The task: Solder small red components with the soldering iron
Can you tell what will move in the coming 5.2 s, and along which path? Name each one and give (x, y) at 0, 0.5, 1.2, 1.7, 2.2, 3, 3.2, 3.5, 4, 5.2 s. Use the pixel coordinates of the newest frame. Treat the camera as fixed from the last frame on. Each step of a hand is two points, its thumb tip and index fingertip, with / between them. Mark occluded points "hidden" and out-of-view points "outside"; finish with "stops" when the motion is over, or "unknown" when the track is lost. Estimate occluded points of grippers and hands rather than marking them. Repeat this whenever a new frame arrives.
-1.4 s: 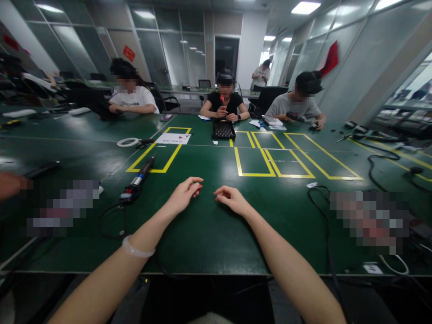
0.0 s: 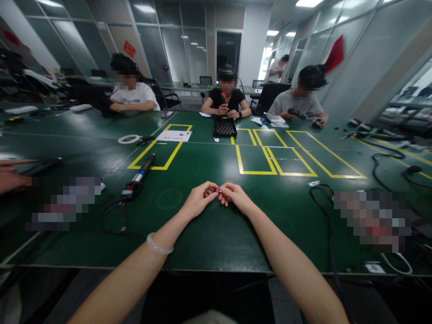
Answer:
black and blue corded soldering tool: (138, 177) (138, 177) (140, 177) (165, 179) (208, 180) (211, 181) (213, 179) (213, 181) (210, 179) (137, 176)
small red component: (219, 191) (220, 189) (217, 191) (216, 194) (218, 195) (216, 196) (217, 196) (217, 196) (212, 196) hidden
left hand: (218, 193)/(219, 190) (201, 188)/(201, 171) (134, 199)/(143, 180) (171, 202)/(173, 182) (212, 209)/(215, 188) (215, 209)/(216, 188) (220, 206)/(218, 188) (221, 204)/(218, 188) (212, 198)/(212, 190) (139, 193)/(131, 189)
right hand: (220, 188)/(220, 192) (221, 187)/(222, 190) (219, 189)/(220, 192) (217, 195)/(219, 193) (217, 197)/(221, 195) (216, 198)/(219, 195) (218, 197)/(219, 196) (223, 195)/(219, 194) (218, 198)/(215, 197) (216, 198)/(214, 199)

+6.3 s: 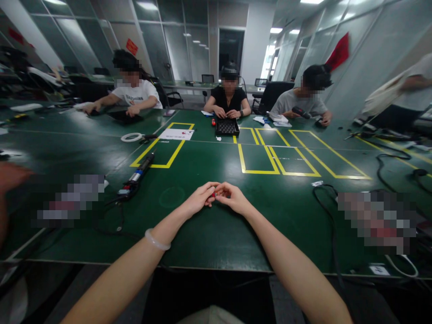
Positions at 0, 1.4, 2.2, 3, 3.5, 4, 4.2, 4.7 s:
black and blue corded soldering tool: (137, 176) (137, 176) (137, 176) (136, 176) (148, 177) (200, 179) (210, 180) (211, 181)
left hand: (217, 188)/(221, 186) (217, 190)/(217, 195) (216, 194)/(217, 191) (128, 200)/(134, 177) (151, 200)/(155, 181) (204, 206)/(207, 184) (212, 208)/(216, 185) (212, 209)/(217, 187)

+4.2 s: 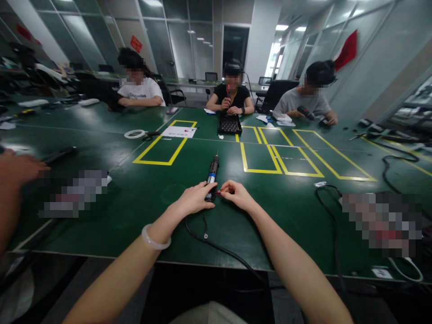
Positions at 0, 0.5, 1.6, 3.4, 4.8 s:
black and blue corded soldering tool: (212, 177) (213, 179) (216, 176) (148, 170) (153, 172)
left hand: (213, 206)/(218, 183) (214, 207)/(218, 185) (218, 195)/(218, 186) (146, 182)/(140, 184) (224, 186)/(226, 181)

